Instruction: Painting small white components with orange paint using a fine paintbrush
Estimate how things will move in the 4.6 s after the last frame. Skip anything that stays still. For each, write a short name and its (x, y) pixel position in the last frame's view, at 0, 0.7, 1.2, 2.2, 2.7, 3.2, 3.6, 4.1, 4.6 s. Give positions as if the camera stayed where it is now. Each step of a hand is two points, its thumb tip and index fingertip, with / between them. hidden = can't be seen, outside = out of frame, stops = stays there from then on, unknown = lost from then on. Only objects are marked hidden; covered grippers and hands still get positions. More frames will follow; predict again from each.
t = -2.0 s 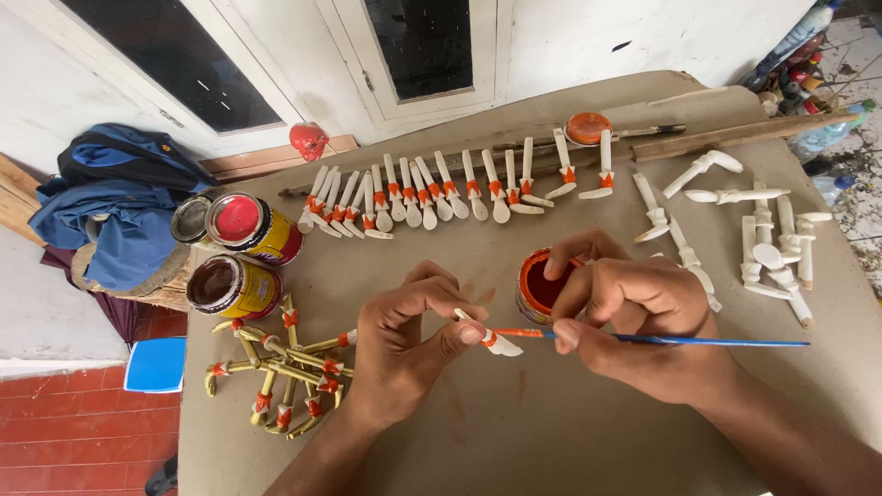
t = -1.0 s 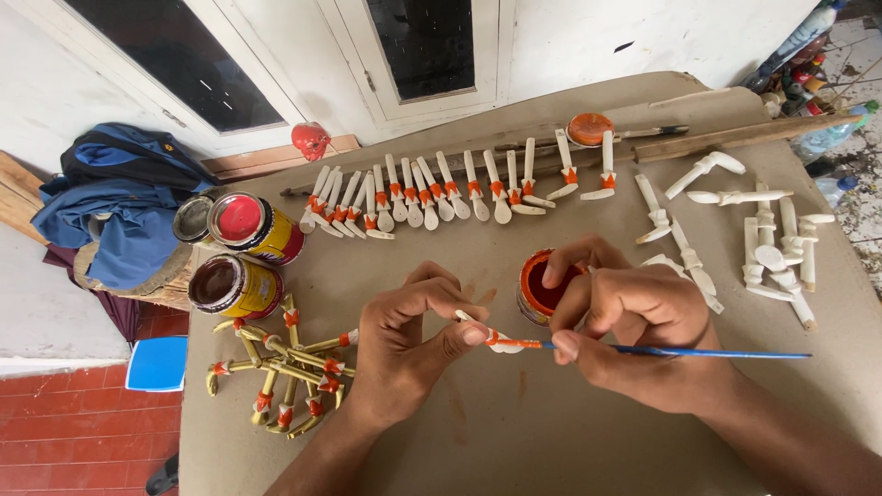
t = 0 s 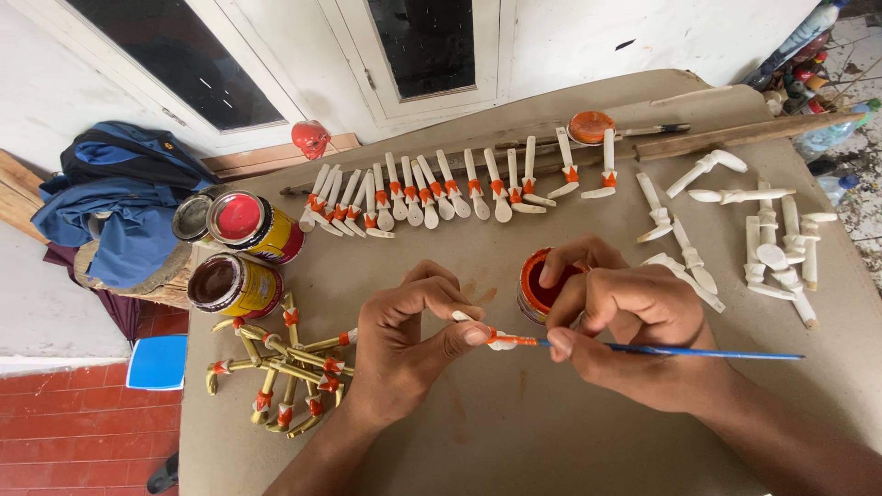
left hand: (488, 331)/(476, 326) (491, 332)/(470, 329) (489, 329)/(477, 328) (484, 330)/(491, 316) stops
right hand: (550, 336)/(606, 346) (552, 324)/(613, 339) (554, 337)/(606, 349) (567, 322)/(628, 335) (564, 328)/(621, 341) (566, 333)/(627, 343) (562, 341)/(624, 349) (564, 325)/(626, 336) (562, 337)/(627, 349)

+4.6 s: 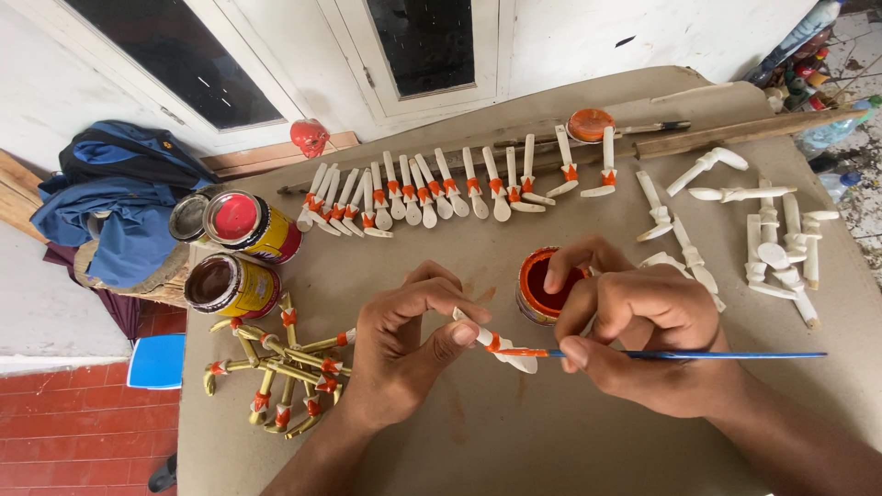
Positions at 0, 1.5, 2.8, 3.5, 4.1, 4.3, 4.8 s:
right hand: (560, 338)/(626, 351) (569, 332)/(635, 344) (568, 334)/(630, 345) (569, 326)/(630, 336) (570, 323)/(630, 336) (567, 336)/(631, 346) (572, 328)/(636, 338)

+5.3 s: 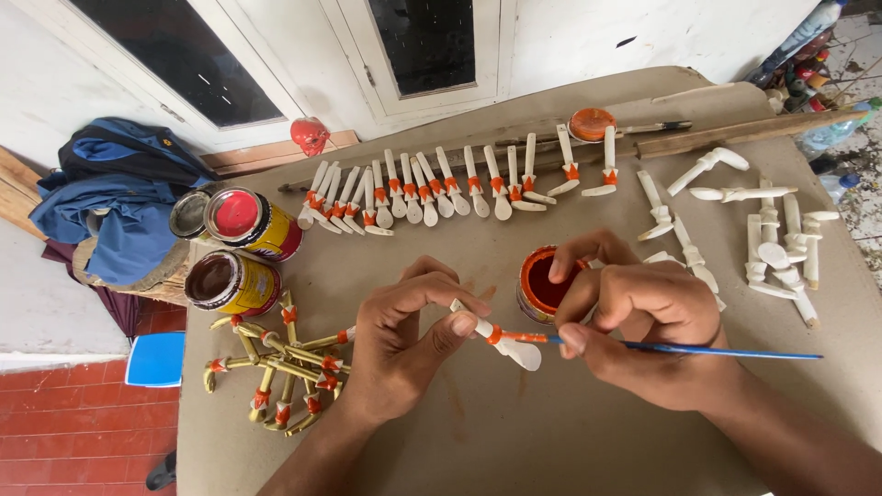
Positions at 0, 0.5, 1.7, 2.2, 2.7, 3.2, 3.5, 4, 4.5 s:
left hand: (476, 317)/(486, 314) (477, 318)/(484, 313) (473, 312)/(483, 316) (477, 314)/(481, 314) (476, 308)/(459, 322) stops
right hand: (563, 332)/(625, 339) (559, 336)/(622, 346) (568, 334)/(633, 341) (556, 335)/(609, 347) (562, 331)/(618, 343) (554, 323)/(612, 335) (554, 325)/(610, 340) (550, 330)/(604, 341) (553, 335)/(612, 348)

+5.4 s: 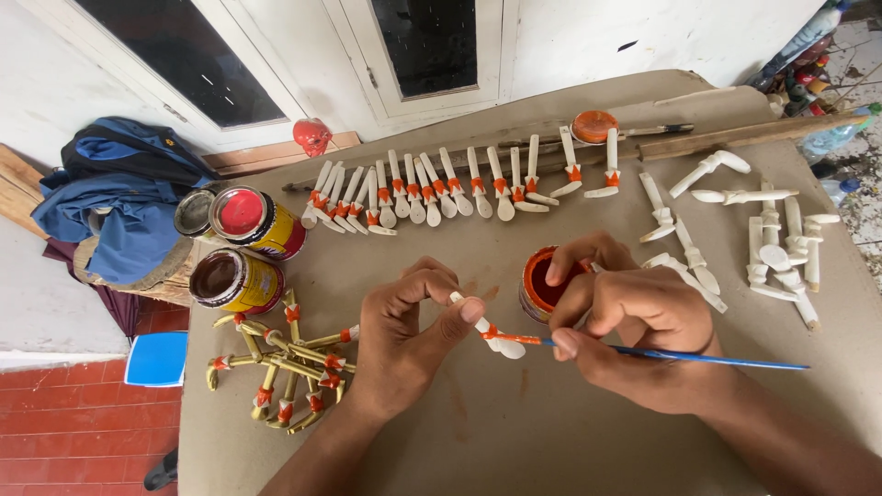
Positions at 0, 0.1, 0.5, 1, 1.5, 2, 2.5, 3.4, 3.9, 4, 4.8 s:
blue-handled fine paintbrush: (650, 354) (648, 349) (660, 344) (654, 354) (651, 348) (645, 359) (638, 356) (636, 356) (635, 366) stops
left hand: (480, 305)/(456, 321) (479, 303)/(454, 322) (478, 304)/(463, 320) (479, 303)/(472, 324) (478, 304)/(454, 321) (480, 302)/(442, 324) (484, 301)/(439, 327) stops
right hand: (558, 335)/(614, 344) (551, 328)/(606, 341) (565, 320)/(617, 334) (561, 334)/(620, 347) (555, 327)/(608, 339) (549, 338)/(606, 350) (542, 335)/(599, 345) (540, 332)/(595, 342) (540, 343)/(595, 357) stops

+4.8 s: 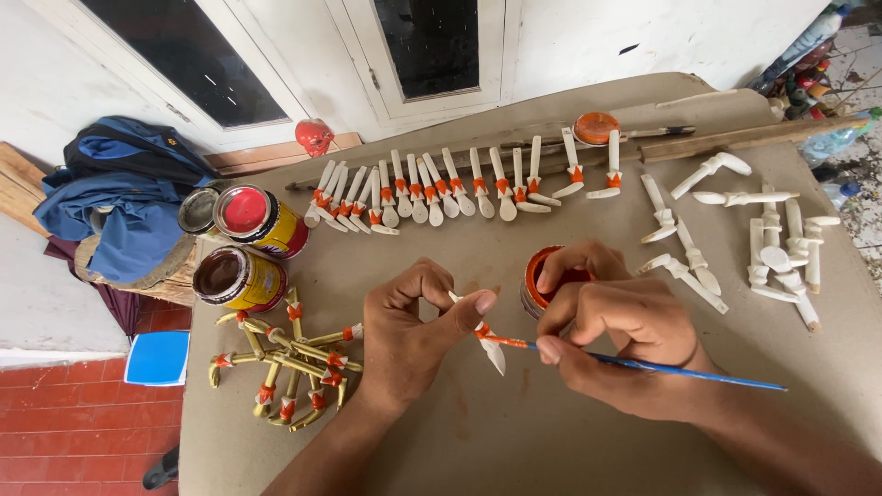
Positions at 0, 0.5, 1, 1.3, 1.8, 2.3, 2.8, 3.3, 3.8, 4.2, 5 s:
blue-handled fine paintbrush: (637, 364) (640, 361) (638, 355) (640, 360) (637, 361) (635, 358) (642, 358) (649, 344) (646, 347) (654, 344) (653, 340)
right hand: (540, 341)/(594, 355) (544, 337)/(601, 351) (543, 330)/(594, 346) (544, 331)/(595, 349) (542, 331)/(596, 348) (540, 331)/(591, 347) (546, 336)/(598, 352) (553, 323)/(608, 336) (549, 329)/(603, 341) (558, 325)/(616, 334) (556, 320)/(613, 329)

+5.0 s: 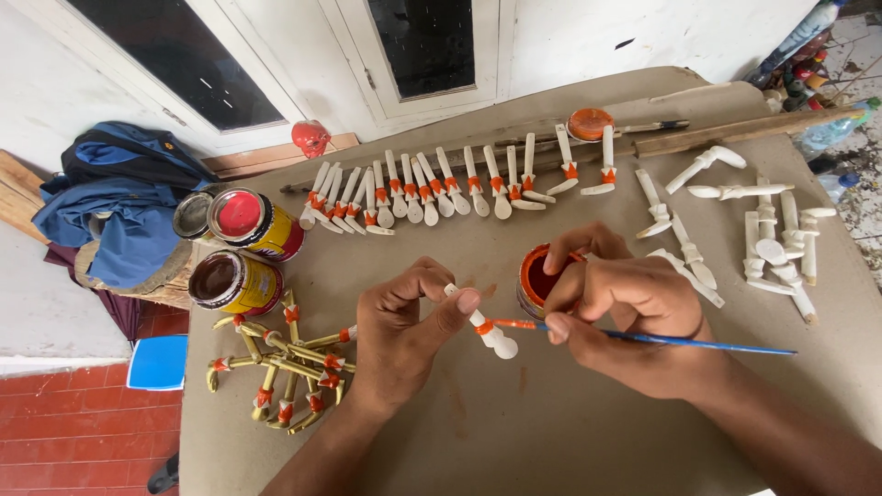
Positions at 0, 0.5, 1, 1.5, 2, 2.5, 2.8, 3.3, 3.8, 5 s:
blue-handled fine paintbrush: (644, 338) (648, 349) (654, 331) (647, 344) (656, 324) (650, 333) (652, 335) (661, 320) (652, 328) (637, 252)
small white carved piece with orange band: (482, 324) (486, 326) (486, 324) (488, 321) (493, 318) (495, 317) (495, 317) (496, 319) (494, 316) (466, 313)
left hand: (475, 298)/(449, 322) (480, 302)/(458, 321) (477, 300)/(455, 320) (476, 299)/(461, 317) (472, 297)/(477, 301) (473, 299)/(485, 292) (471, 298)/(483, 298) (473, 298)/(487, 296) (471, 297)/(484, 295) (466, 285)/(448, 298)
right hand: (547, 319)/(604, 326) (546, 332)/(605, 341) (557, 312)/(611, 327) (551, 328)/(609, 336) (565, 301)/(613, 320) (557, 316)/(610, 332) (557, 319)/(613, 332) (570, 300)/(625, 317) (560, 308)/(611, 325) (580, 277)/(595, 265)

